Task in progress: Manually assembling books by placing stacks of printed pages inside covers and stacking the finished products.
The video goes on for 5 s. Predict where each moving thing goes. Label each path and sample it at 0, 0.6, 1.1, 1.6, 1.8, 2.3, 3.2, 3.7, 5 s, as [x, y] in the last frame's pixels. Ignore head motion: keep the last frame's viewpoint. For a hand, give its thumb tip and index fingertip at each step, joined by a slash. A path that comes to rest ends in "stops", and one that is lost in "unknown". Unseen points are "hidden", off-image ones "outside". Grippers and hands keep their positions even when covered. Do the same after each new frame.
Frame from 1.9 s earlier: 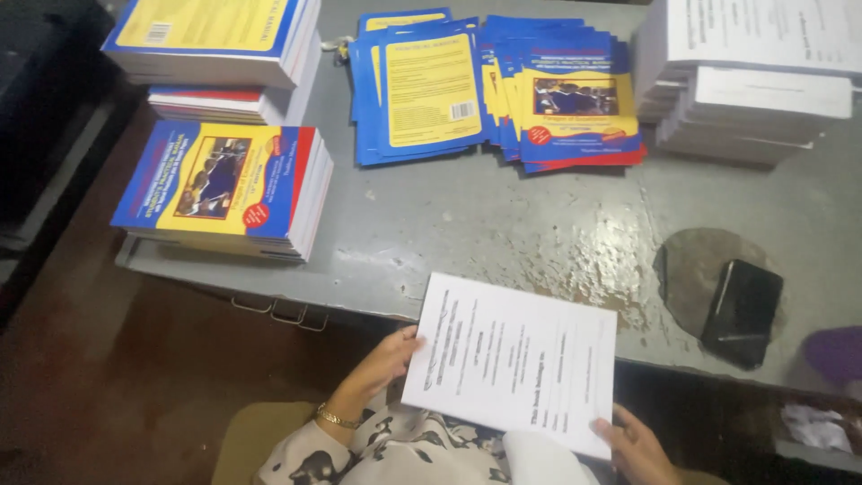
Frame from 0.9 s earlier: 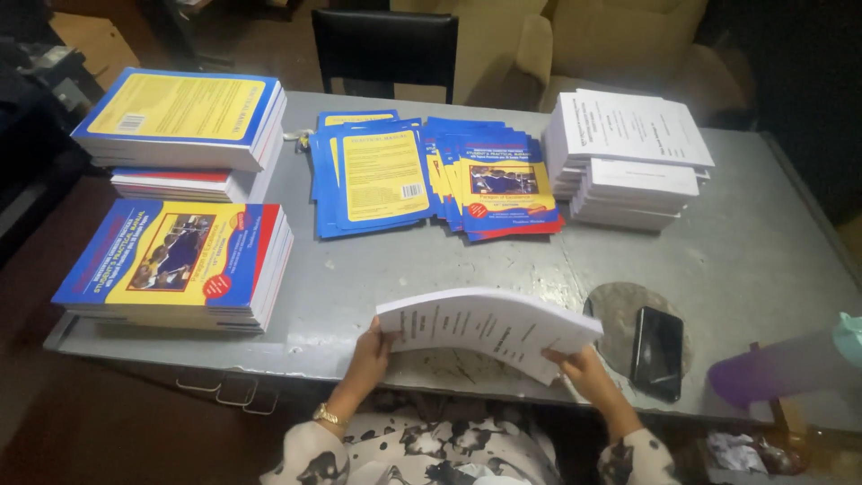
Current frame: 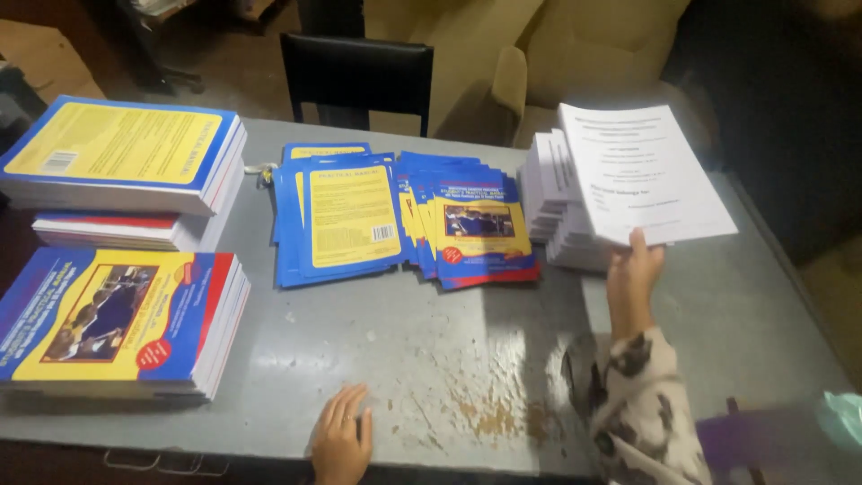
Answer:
white printed page block: [641, 172] [613, 161] [614, 178] stops
practical manual book with white pages: [105, 315] [105, 315] [105, 315] [105, 315] [105, 315] [102, 311] [276, 445] [485, 384] [490, 392]
left hand: [366, 407]/[366, 389] [365, 402]/[370, 391] [361, 402]/[363, 394] [193, 376]/[168, 351] [203, 374]/[169, 356] [185, 353]/[172, 352] [212, 475]/[191, 456] [444, 367]/[418, 325] [458, 399]/[450, 368]
right hand: [634, 230]/[643, 222] [617, 200]/[626, 207] [592, 275]/[582, 247] [458, 346]/[442, 366] [468, 380]/[459, 354] [446, 383]/[435, 372] [363, 465]/[370, 434] [500, 455]/[513, 443] [514, 392]/[509, 384]

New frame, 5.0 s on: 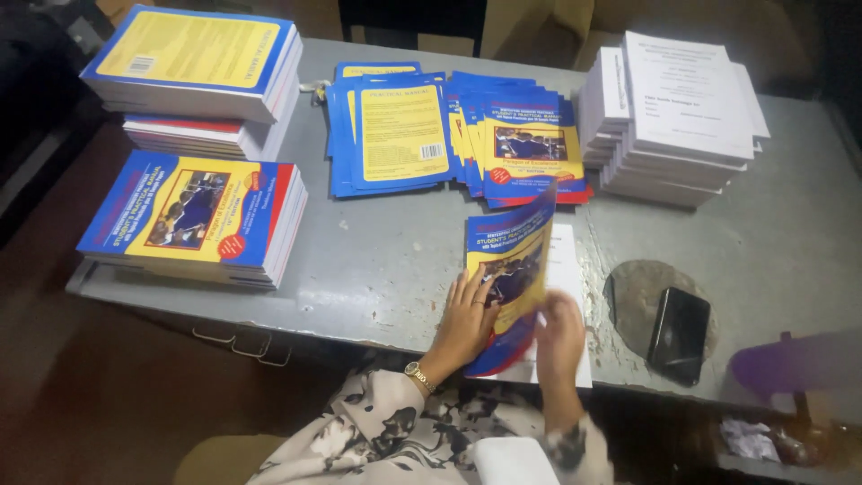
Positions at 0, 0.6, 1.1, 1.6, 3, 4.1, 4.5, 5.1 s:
practical manual book with white pages: [532, 299] [534, 308] [536, 309] [527, 296] [525, 298] [520, 298] [536, 321] [516, 401]
blue, yellow and red front cover with photo: [509, 280] [442, 282] [435, 282] [413, 286] [386, 302] [528, 149] [536, 148] [536, 148]
left hand: [500, 306]/[494, 279] [448, 252]/[461, 243] [436, 238]/[422, 243] [375, 248]/[367, 262] [338, 282]/[327, 269] [474, 362]/[471, 371] [506, 402]/[510, 417] [423, 377]/[436, 379]
right hand: [555, 305]/[551, 298] [471, 266]/[479, 239] [485, 255]/[481, 228] [474, 247]/[476, 224] [436, 325]/[446, 273] [543, 182]/[544, 182] [561, 409]/[530, 408] [587, 438]/[590, 411]

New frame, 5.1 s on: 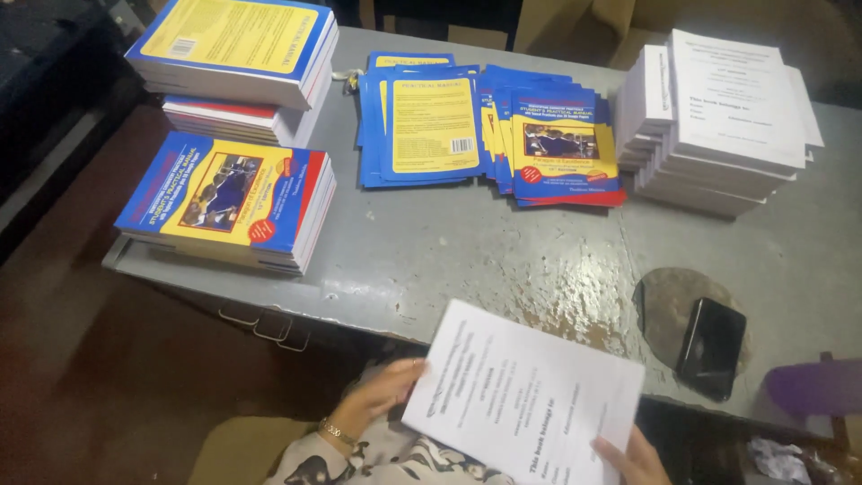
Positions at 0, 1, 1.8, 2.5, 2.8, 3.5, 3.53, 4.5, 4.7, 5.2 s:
practical manual book with white pages: [525, 397] [515, 289] [476, 298] [477, 286] [478, 285] [473, 286] [472, 286] [480, 284] stops
blue and yellow back cover with barcode: hidden hidden [478, 301] [477, 286] [478, 284] [501, 275] [502, 275] [480, 277] stops
left hand: [433, 367]/[446, 370] [424, 274]/[417, 255] [423, 241]/[433, 241] [454, 196]/[432, 208] [455, 204]/[455, 196] [473, 294]/[477, 290] [476, 301]/[479, 288] [435, 297]/[445, 282] [437, 299]/[443, 285] [433, 294]/[449, 291]
right hand: [595, 440]/[600, 413] [566, 312]/[588, 297] [495, 364]/[473, 344] [476, 359]/[450, 333] [468, 357]/[452, 331] [493, 347]/[495, 362] [501, 346]/[501, 361] [466, 365]/[466, 337] [457, 369]/[464, 339] [464, 364]/[469, 337]

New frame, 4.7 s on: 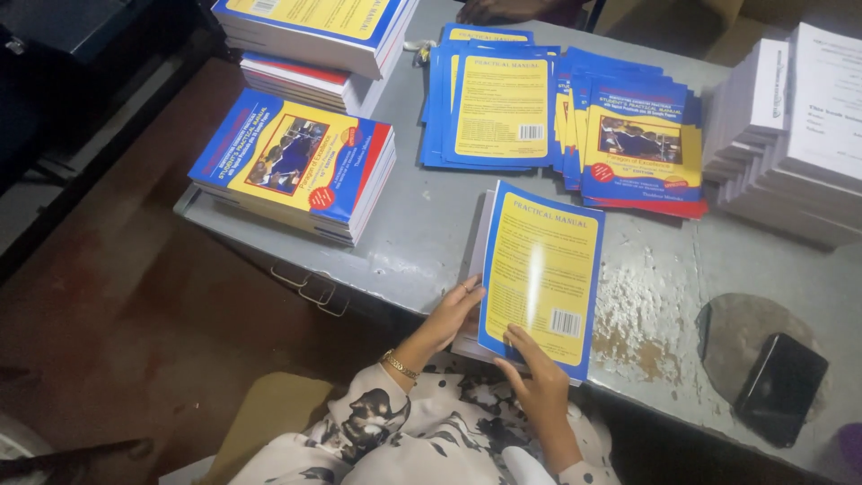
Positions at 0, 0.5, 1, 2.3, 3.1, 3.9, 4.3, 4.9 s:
practical manual book with white pages: [531, 280] [533, 281] [532, 282] [516, 282] [496, 283] [525, 267] [558, 331] [567, 307]
blue and yellow back cover with barcode: [541, 278] [544, 279] [545, 277] [672, 313] [496, 102] stops
left hand: [486, 290]/[492, 275] [482, 284]/[498, 283] [479, 284]/[494, 286] [532, 320]/[530, 280] [434, 321]/[419, 349] [456, 297]/[479, 310] [461, 290]/[458, 270] [481, 277]/[469, 254]
right hand: [496, 363]/[508, 334] [503, 358]/[513, 333] [503, 360]/[512, 334] [690, 398]/[716, 396] [491, 164]/[472, 143] [553, 332]/[541, 311] [658, 349]/[668, 332] [637, 325]/[669, 299]

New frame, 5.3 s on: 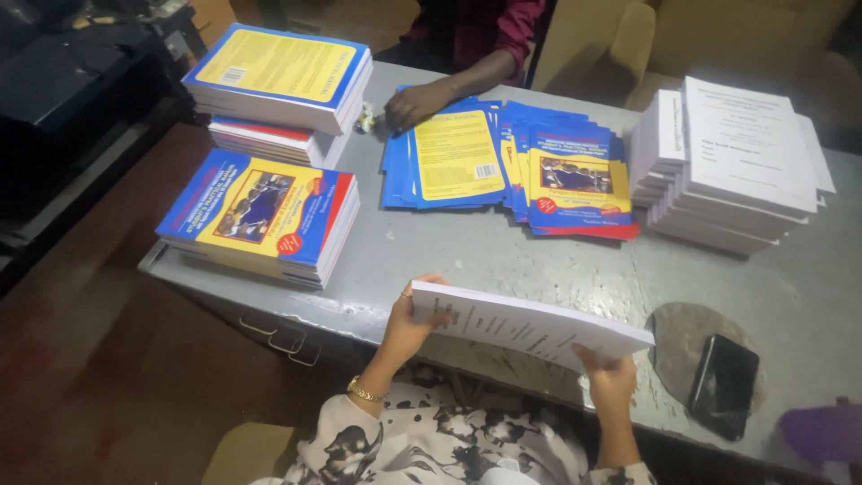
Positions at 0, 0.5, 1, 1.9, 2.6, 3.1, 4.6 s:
practical manual book with white pages: [528, 323] [525, 321] [528, 321] [725, 163] [735, 130] stops
left hand: [452, 312]/[441, 281] [446, 307]/[437, 291] [438, 305]/[441, 297] [621, 163]/[616, 154] [658, 122]/[653, 129] [443, 187]/[432, 162] [305, 257]/[291, 238]
right hand: [574, 348]/[599, 333] [578, 347]/[599, 318] [579, 351]/[587, 337] [819, 193]/[831, 196] [818, 153]/[829, 153] [583, 147]/[583, 135] [373, 209]/[373, 204]

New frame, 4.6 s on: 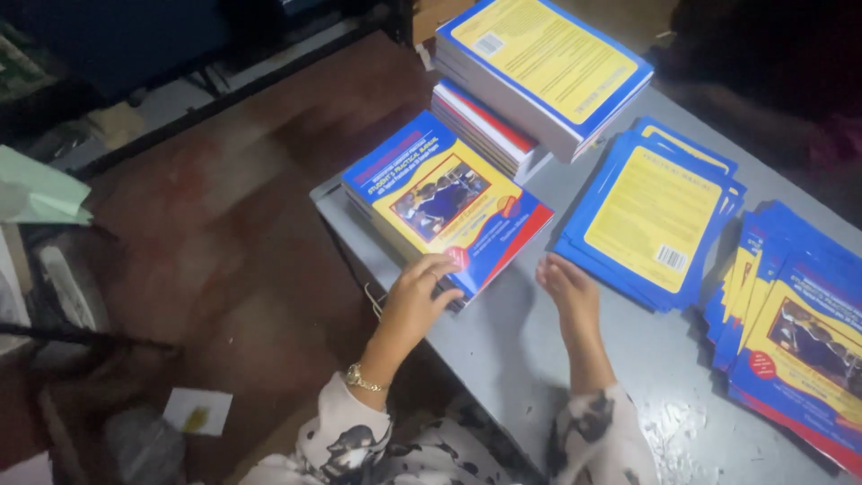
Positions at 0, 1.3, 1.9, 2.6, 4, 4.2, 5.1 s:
practical manual book with photo cover: [442, 199] [447, 201] [544, 433] outside outside [661, 483] outside
left hand: [465, 293]/[462, 268] [457, 278]/[453, 259] [500, 420]/[496, 393] outside [645, 392]/[630, 377] [640, 393]/[628, 375] [711, 442]/[698, 420]
right hand: [552, 267]/[551, 255] [506, 234]/[522, 222] outside outside [651, 457]/[672, 432] [664, 430]/[677, 404] [702, 455]/[729, 442]

